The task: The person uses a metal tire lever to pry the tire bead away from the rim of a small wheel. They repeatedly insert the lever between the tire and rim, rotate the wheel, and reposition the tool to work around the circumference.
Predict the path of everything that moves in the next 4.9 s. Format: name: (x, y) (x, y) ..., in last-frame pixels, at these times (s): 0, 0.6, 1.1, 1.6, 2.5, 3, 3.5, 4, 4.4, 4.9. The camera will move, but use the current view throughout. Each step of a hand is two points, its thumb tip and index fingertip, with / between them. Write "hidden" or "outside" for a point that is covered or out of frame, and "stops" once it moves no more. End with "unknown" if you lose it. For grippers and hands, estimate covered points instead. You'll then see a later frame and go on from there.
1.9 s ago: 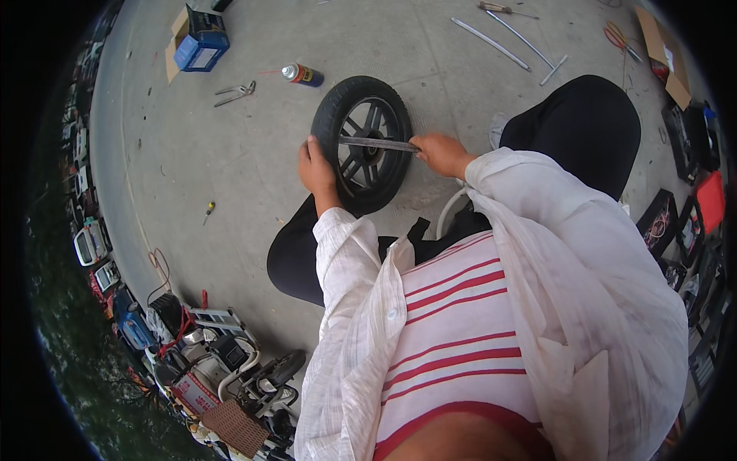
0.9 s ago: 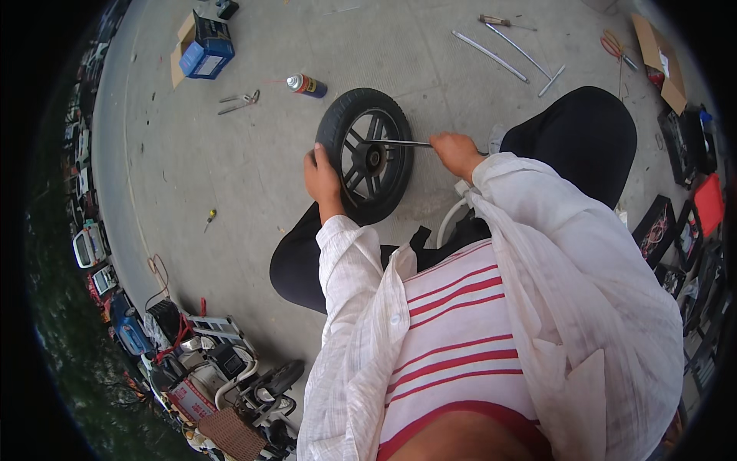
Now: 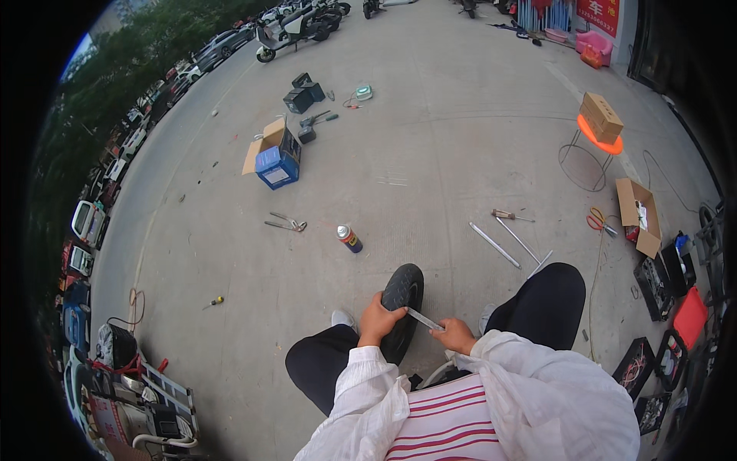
small wheel with black tire: (401, 309) (401, 285) (400, 289) (395, 289) (399, 283) stops
flat metal tire lever: (438, 327) (433, 316) (426, 319) (441, 307) (438, 272) (427, 270) (429, 268) (443, 271) (447, 272) (452, 270)
left hand: (406, 310)/(382, 292) (367, 286)/(360, 272) (375, 284)/(363, 279) (366, 283)/(360, 281) (385, 301)/(362, 278) (384, 299)/(365, 276) (392, 300)/(377, 280) (394, 294)/(377, 277) stops
right hand: (431, 332)/(439, 332) (429, 322)/(438, 319) (424, 324)/(432, 323) (447, 315)/(451, 313) (448, 273)/(447, 273) (437, 277)/(437, 276) (434, 270)/(433, 263) (451, 274)/(441, 262) (454, 276)/(444, 266) (458, 275)/(449, 265)

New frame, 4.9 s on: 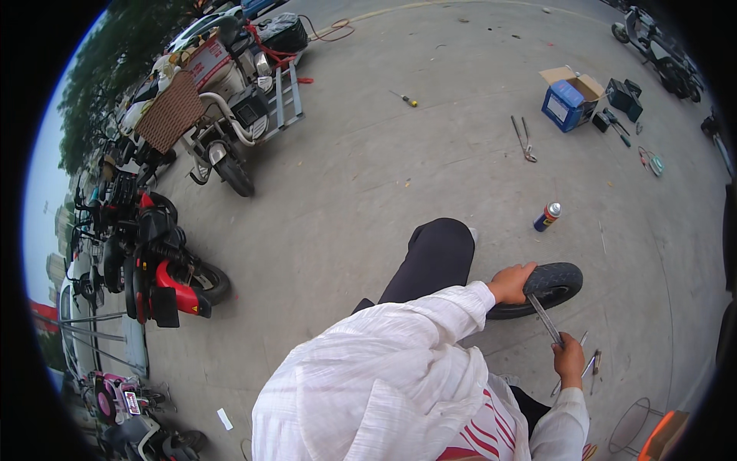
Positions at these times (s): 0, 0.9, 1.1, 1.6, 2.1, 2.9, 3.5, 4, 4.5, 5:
small wheel with black tire: (539, 289) (536, 290) (536, 290) (538, 289) (540, 293) (535, 292) (525, 293) (520, 294) stops
flat metal tire lever: (557, 339) (550, 337) (549, 337) (549, 329) (560, 325) (581, 364) (584, 355) (575, 347) (570, 327) (576, 313)
left hand: (528, 295)/(536, 269) (523, 298)/(534, 266) (522, 300)/(534, 267) (526, 300)/(533, 266) (526, 301)/(532, 267) (534, 281)/(526, 258) (530, 254)/(519, 254) (519, 285)/(516, 255) (517, 285)/(517, 260) (518, 288)/(520, 266)
right hand: (554, 347)/(561, 335) (547, 345)/(553, 342) (545, 345)/(552, 340) (549, 338)/(554, 335) (568, 330)/(567, 330) (572, 371)/(581, 371) (581, 363)/(586, 364) (578, 357)/(580, 353) (573, 337)/(571, 336) (562, 325)/(561, 324)

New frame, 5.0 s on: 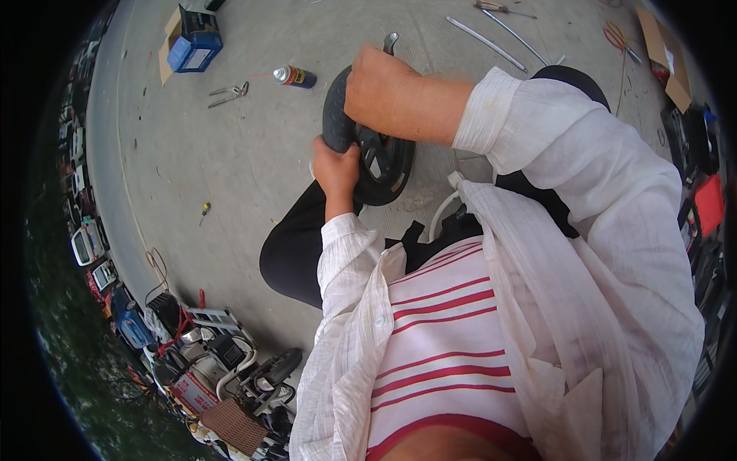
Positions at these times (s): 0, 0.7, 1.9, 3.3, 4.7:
flat metal tire lever: (371, 83) (401, 105) (404, 112) (460, 88) (459, 105)
left hand: (354, 143)/(328, 139) (313, 135)/(311, 136) (310, 135)/(314, 137) (355, 147)/(330, 148) (348, 145)/(329, 149)
right hand: (386, 106)/(388, 105) (417, 104)/(411, 101) (424, 108)/(424, 108) (478, 88)/(481, 80) (480, 97)/(483, 93)

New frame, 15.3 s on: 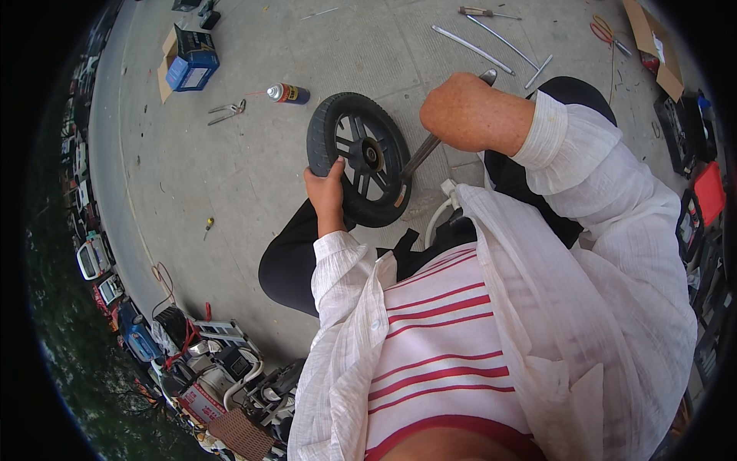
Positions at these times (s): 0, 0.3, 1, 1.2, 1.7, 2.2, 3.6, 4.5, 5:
flat metal tire lever: (439, 134) (439, 133) (383, 82) (398, 99) (418, 94) (400, 134) (390, 166) (395, 151) (407, 142)
left hand: (340, 159)/(322, 164) (339, 158)/(322, 163) (360, 155)/(334, 162) (362, 153)/(336, 161) (348, 160)/(328, 157) (344, 169)/(320, 172) (337, 166)/(308, 169) (334, 162)/(310, 164) (337, 156)/(314, 160)
right hand: (463, 125)/(461, 123) (461, 125)/(463, 124) (389, 89)/(401, 77) (392, 100)/(403, 88) (425, 93)/(426, 87) (393, 141)/(406, 132) (377, 174)/(387, 173) (374, 169)/(395, 160) (380, 169)/(391, 158)

